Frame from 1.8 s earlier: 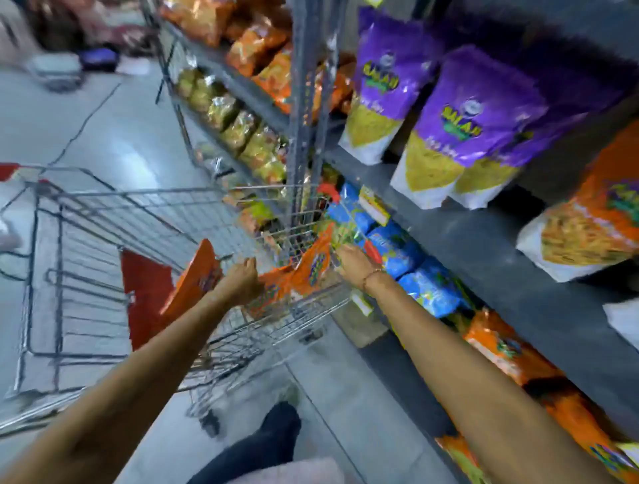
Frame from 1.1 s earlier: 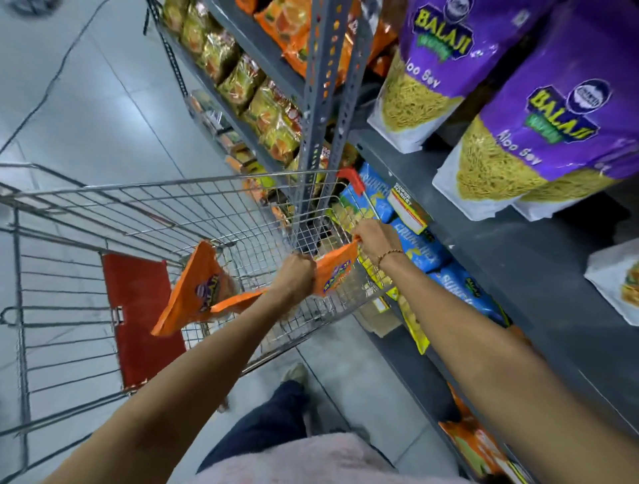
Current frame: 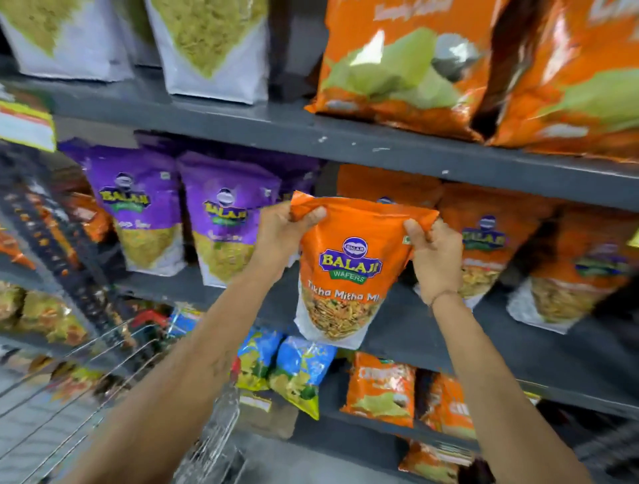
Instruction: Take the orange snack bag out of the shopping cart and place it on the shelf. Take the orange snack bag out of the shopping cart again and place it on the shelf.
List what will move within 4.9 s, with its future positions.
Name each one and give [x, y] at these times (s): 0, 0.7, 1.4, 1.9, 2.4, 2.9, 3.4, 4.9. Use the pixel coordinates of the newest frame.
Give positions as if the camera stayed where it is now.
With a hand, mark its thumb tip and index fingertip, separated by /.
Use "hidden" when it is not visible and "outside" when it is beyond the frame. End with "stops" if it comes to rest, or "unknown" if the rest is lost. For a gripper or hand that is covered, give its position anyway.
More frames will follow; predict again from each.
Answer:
orange Balaji snack bag: [349, 269] [366, 264] [341, 260] stops
orange Balaji snack bag: outside outside outside outside outside [222, 329] [458, 306] [411, 333]
left hand: [321, 213]/[321, 210] [336, 211]/[327, 209] outside outside outside [195, 259]/[181, 280] [438, 239]/[425, 232] [61, 456]/[75, 457]
right hand: [408, 217]/[409, 236] [412, 219]/[417, 229] [116, 431]/[118, 428] [71, 476]/outside [83, 360]/[79, 366] [315, 278]/[316, 277] [542, 253]/[541, 256] [184, 394]/[178, 393]

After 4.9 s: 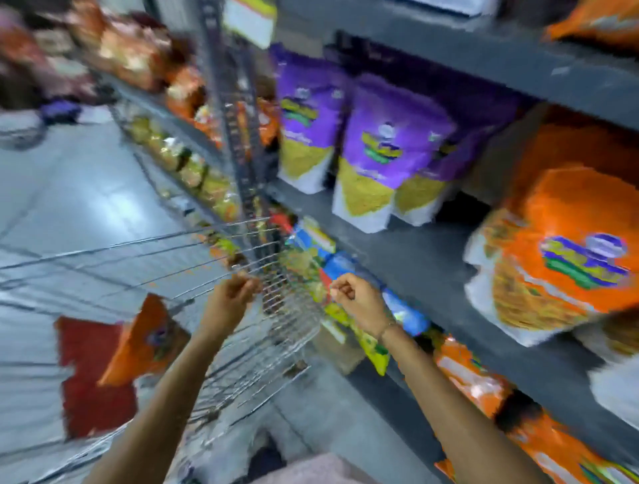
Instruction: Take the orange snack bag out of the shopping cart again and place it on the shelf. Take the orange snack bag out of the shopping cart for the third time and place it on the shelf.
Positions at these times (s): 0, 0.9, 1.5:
orange Balaji snack bag: [147, 341] [156, 333] [256, 240]
left hand: [253, 289]/[261, 294] [131, 363]/[130, 363] [231, 215]/[231, 217]
right hand: [334, 295]/[331, 293] [177, 294]/[174, 299] [307, 235]/[309, 233]

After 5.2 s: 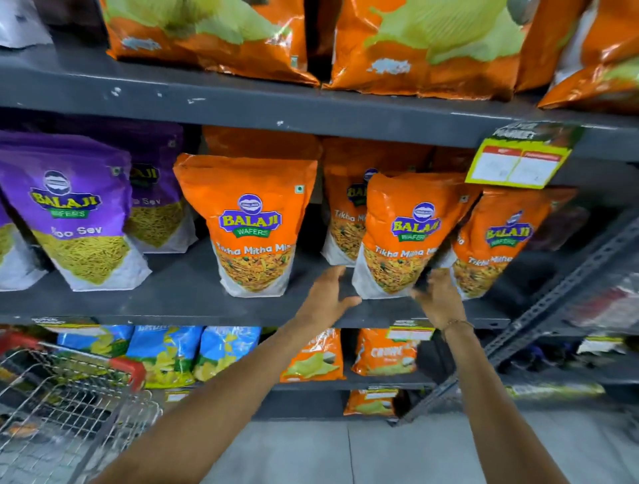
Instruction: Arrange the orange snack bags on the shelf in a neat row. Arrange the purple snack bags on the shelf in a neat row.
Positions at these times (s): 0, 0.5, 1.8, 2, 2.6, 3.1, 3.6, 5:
orange Balaji snack bag: [409, 234] [383, 233] [364, 233] stops
orange Balaji snack bag: [499, 242] [499, 242] [492, 241] [489, 239] [490, 238] [477, 243] hidden hidden
purple Balaji Aloo Sev bag: [68, 212] [68, 212] [68, 212] [68, 212] [68, 212] [68, 212] [78, 206] [151, 207]
purple Balaji Aloo Sev bag: [14, 250] [14, 250] [14, 250] [14, 250] [14, 250] [14, 250] [14, 250] outside
left hand: [362, 298]/[348, 272] [357, 283]/[332, 272] [461, 289]/[434, 275] [454, 285]/[426, 274] [437, 290]/[422, 271] [217, 313]/[223, 313] [90, 276]/[57, 256] [4, 270]/outside
right hand: [408, 290]/[421, 280] [377, 289]/[395, 264] [475, 292]/[483, 269] [468, 289]/[478, 268] [465, 287]/[478, 277] [258, 297]/[255, 305] [106, 274]/[129, 248] outside/[17, 247]

